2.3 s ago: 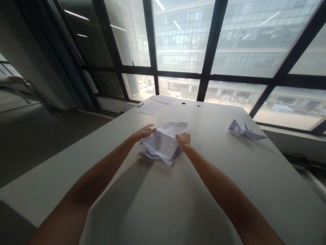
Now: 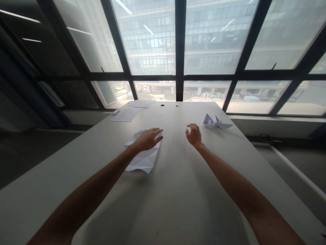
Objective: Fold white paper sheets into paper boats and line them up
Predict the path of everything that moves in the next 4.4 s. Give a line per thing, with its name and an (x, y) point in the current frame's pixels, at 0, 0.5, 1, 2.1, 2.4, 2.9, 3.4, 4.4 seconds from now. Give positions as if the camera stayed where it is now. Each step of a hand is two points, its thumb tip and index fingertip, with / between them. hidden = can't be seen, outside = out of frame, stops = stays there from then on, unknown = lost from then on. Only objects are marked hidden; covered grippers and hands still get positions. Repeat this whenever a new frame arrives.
white origami boat paper: (208, 121) (206, 124) (191, 152) (194, 158) (193, 161) (194, 161) (196, 149) (188, 150)
left hand: (163, 137)/(164, 130) (188, 152)/(189, 146) (187, 151)/(187, 146) (183, 145)/(182, 144) (189, 149)/(188, 146) (188, 150)/(187, 145) (181, 144)/(180, 140) (173, 139)/(172, 135)
right hand: (188, 130)/(187, 126) (208, 132)/(204, 129) (197, 157)/(197, 147) (207, 147)/(208, 154) (202, 150)/(206, 145) (201, 151)/(201, 155) (219, 140)/(217, 144) unknown

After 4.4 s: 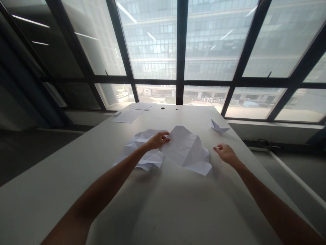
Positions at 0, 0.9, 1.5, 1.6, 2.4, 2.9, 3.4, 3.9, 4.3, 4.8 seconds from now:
stack of creased white paper sheets: (140, 151) (132, 158) (148, 164) (152, 165) (151, 164) (150, 166) (149, 165) (148, 164) (141, 167) (132, 171)
white origami boat paper: (186, 150) (153, 145) (151, 146) (154, 144) (152, 153) (151, 154) (150, 154) (149, 155) (142, 160) (134, 166)
left hand: (172, 140)/(171, 137) (135, 136)/(135, 140) (145, 139)/(141, 130) (145, 138)/(140, 130) (147, 142)/(144, 134) (146, 145)/(145, 137) (144, 151)/(141, 137) (136, 172)/(145, 164) (122, 185)/(134, 174) (162, 134)/(163, 136)

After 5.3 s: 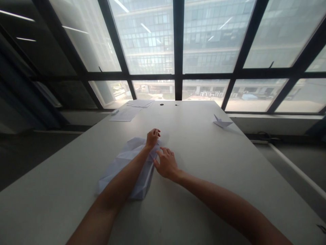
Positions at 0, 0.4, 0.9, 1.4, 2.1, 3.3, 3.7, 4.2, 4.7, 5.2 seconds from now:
stack of creased white paper sheets: (127, 171) (132, 165) stops
white origami boat paper: (222, 123) (219, 122) (218, 124) (191, 133) (190, 150) (190, 158) (194, 148) (196, 143) (193, 151) (190, 151)
left hand: (158, 131)/(161, 133) (165, 136)/(167, 138) (144, 127)/(148, 129) (173, 129)/(172, 129) (185, 142)/(185, 143) (188, 147)/(192, 143) (184, 141)/(182, 144) (184, 143)/(181, 135) (191, 145)/(189, 151) (183, 138)/(185, 141)
right hand: (155, 158)/(156, 151) (219, 124)/(220, 120) (220, 127)/(218, 127) (197, 142)/(194, 143) (195, 144)/(192, 142) (191, 147)/(187, 148) (208, 139)/(200, 135) (206, 143)/(205, 141) (197, 144)/(194, 143) (200, 142)/(201, 144)

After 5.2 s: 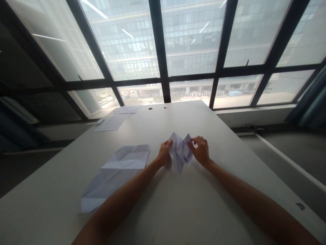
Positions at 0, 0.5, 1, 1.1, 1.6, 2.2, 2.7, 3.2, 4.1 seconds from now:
white origami boat paper: (180, 152) (184, 154) (187, 145) (183, 144) (180, 137) (190, 152) (192, 167) (192, 165) (192, 164)
left hand: (174, 140)/(176, 142) (176, 141)/(178, 144) (169, 138)/(169, 144) (168, 137)/(168, 144) (162, 136)/(163, 142) (170, 143)/(170, 135) (188, 166)/(192, 154) (189, 164)/(186, 148) (183, 156)/(181, 143)
right hand: (191, 142)/(191, 143) (194, 139)/(195, 146) (206, 134)/(207, 137) (203, 134)/(203, 136) (199, 137)/(201, 133) (206, 139)/(206, 136) (198, 141)/(196, 135) (193, 145)/(195, 139) (191, 151)/(191, 143)

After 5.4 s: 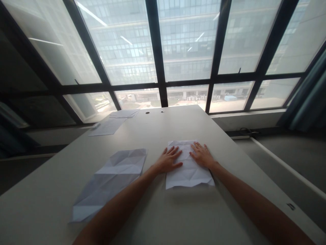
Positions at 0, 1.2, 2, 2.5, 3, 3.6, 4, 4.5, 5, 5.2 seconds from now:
white origami boat paper: (187, 165) (184, 160) (184, 160) (184, 158) (183, 156) (184, 146) (183, 155) (182, 158) stops
right hand: (191, 153)/(191, 145) (187, 158)/(186, 149) (186, 158)/(186, 149) (189, 155)/(188, 152) (193, 146)/(196, 140) (197, 143)/(198, 143) (195, 148)/(194, 147) (185, 156)/(180, 146) (184, 159)/(184, 149) unknown

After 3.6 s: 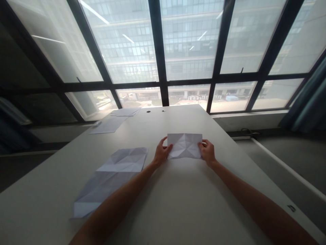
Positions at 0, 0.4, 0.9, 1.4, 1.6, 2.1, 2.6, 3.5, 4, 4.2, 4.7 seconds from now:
white origami boat paper: (184, 146) (184, 155) (182, 158) stops
left hand: (172, 144)/(167, 138) (172, 148)/(174, 144) (182, 159)/(183, 150) (183, 160)/(183, 150) (183, 160)/(183, 150) (183, 161)/(184, 150) (182, 160)/(183, 150) (179, 158)/(179, 148) (179, 158)/(181, 149) (180, 159)/(183, 151) (183, 163)/(184, 150)
right hand: (198, 143)/(198, 143) (196, 148)/(194, 147) (185, 156)/(181, 145) (184, 158)/(184, 148) unknown

